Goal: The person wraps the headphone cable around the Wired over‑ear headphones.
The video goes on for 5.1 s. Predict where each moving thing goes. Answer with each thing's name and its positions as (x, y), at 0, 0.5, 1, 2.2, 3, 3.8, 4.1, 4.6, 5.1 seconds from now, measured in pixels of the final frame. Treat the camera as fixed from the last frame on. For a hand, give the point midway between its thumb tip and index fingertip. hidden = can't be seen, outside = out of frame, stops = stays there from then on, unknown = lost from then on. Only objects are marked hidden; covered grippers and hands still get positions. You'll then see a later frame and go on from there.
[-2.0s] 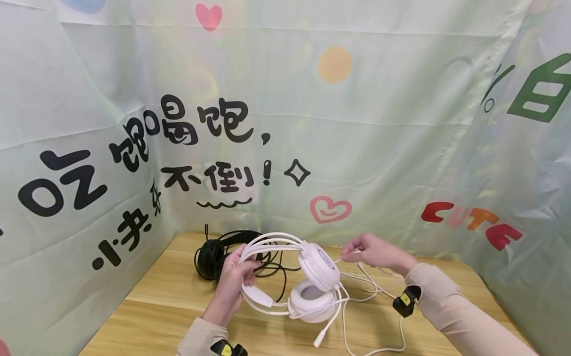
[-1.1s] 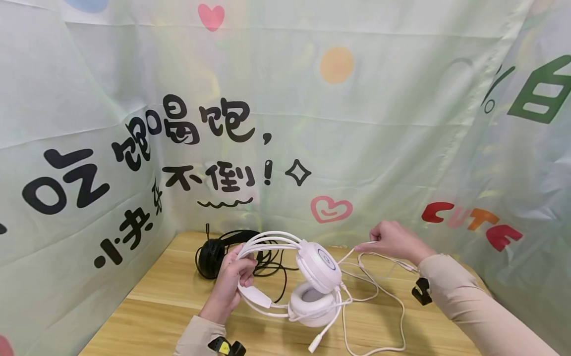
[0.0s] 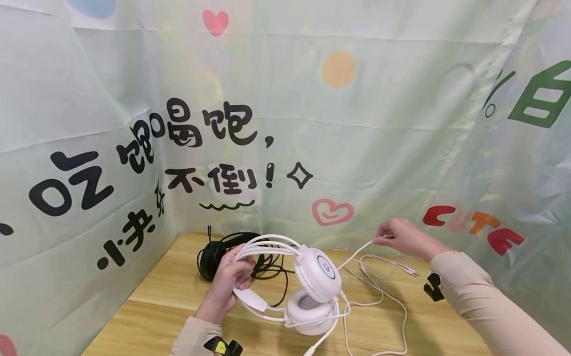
white wired over-ear headphones with cable: (292, 284) (291, 289) (299, 299) (301, 277) (294, 262) (283, 253) (280, 251) (278, 249) (274, 245)
left hand: (257, 264) (258, 266) (266, 274) (270, 259) (260, 252) (251, 249) (248, 249) (247, 248) (242, 247)
right hand: (381, 245) (398, 241) (394, 224) (363, 200) (343, 218) (341, 239) (338, 253) (333, 269) (335, 273)

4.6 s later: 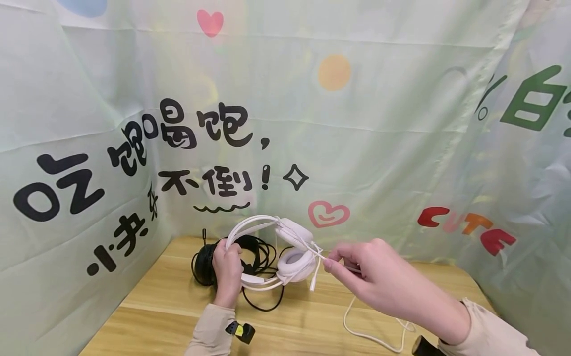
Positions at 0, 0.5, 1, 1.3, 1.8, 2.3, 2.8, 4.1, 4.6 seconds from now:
white wired over-ear headphones with cable: (274, 252) (270, 248) (271, 245) (272, 245) (273, 244) (273, 242) (279, 244) (279, 242) (274, 239)
right hand: (331, 273) (333, 277) (330, 296) (329, 308) (323, 316) (324, 310) (327, 307) (330, 307) (339, 310)

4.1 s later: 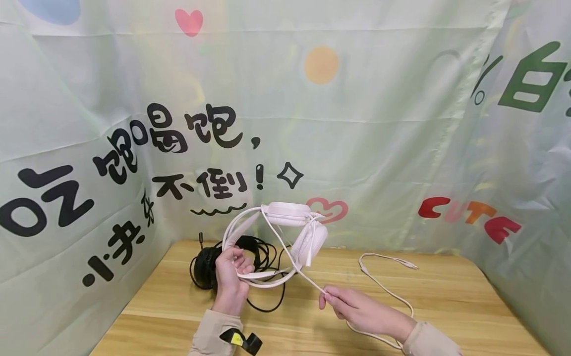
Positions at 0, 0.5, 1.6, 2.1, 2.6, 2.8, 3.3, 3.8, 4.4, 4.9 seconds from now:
white wired over-ear headphones with cable: (275, 242) (270, 240) (264, 237) (267, 239) (265, 238) (265, 237) (269, 239) (279, 244) (291, 254) (299, 263)
left hand: (243, 251) (239, 250) (233, 251) (235, 252) (233, 253) (233, 253) (235, 252) (241, 254) (248, 256) (254, 257)
right hand: (329, 306) (338, 309) (356, 311) (361, 311) (364, 311) (366, 312) (370, 313) (373, 307) (375, 295) (380, 281)

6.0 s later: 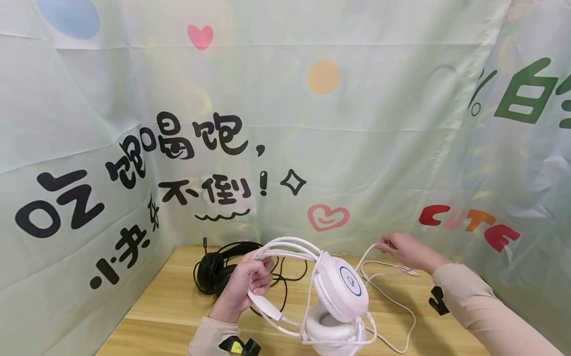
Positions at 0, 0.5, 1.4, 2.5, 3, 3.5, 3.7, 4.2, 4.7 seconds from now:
white wired over-ear headphones with cable: (310, 294) (311, 302) (306, 292) (297, 279) (295, 273) (296, 274) (293, 267) (294, 252) (295, 250)
left hand: (268, 273) (278, 275) (274, 258) (269, 255) (266, 253) (272, 255) (270, 249) (266, 240) (267, 237)
right hand: (385, 252) (379, 240) (368, 228) (363, 216) (355, 215) (349, 212) (346, 214) (337, 227) (334, 241)

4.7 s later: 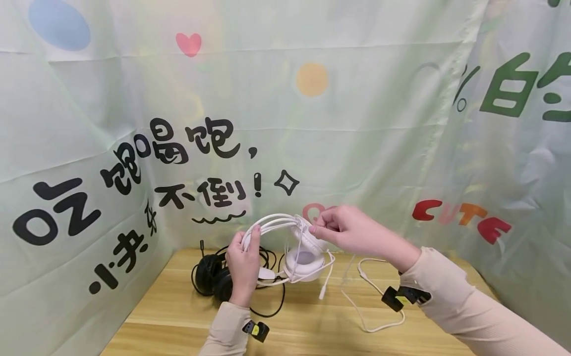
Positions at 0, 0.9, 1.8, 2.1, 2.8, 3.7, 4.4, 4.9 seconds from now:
white wired over-ear headphones with cable: (287, 249) (286, 247) (296, 243) (300, 242) (302, 243) (302, 241) (298, 241) (294, 240)
left hand: (260, 237) (246, 237) (251, 232) (256, 233) (256, 235) (258, 233) (259, 228) (249, 232)
right hand: (323, 239) (312, 281) (306, 297) (302, 297) (309, 305) (316, 309) (323, 314) (329, 326)

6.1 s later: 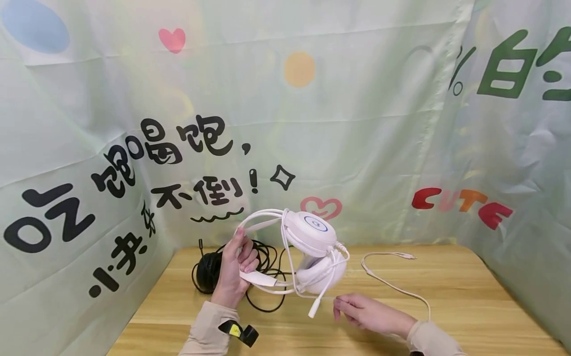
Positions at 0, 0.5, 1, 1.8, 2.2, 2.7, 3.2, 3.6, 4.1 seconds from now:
white wired over-ear headphones with cable: (294, 253) (295, 265) (293, 278) (292, 297) (291, 300) (288, 302) (285, 303) (281, 304) (279, 301)
left hand: (244, 239) (249, 245) (250, 251) (261, 260) (262, 263) (266, 267) (268, 270) (272, 274) (274, 272)

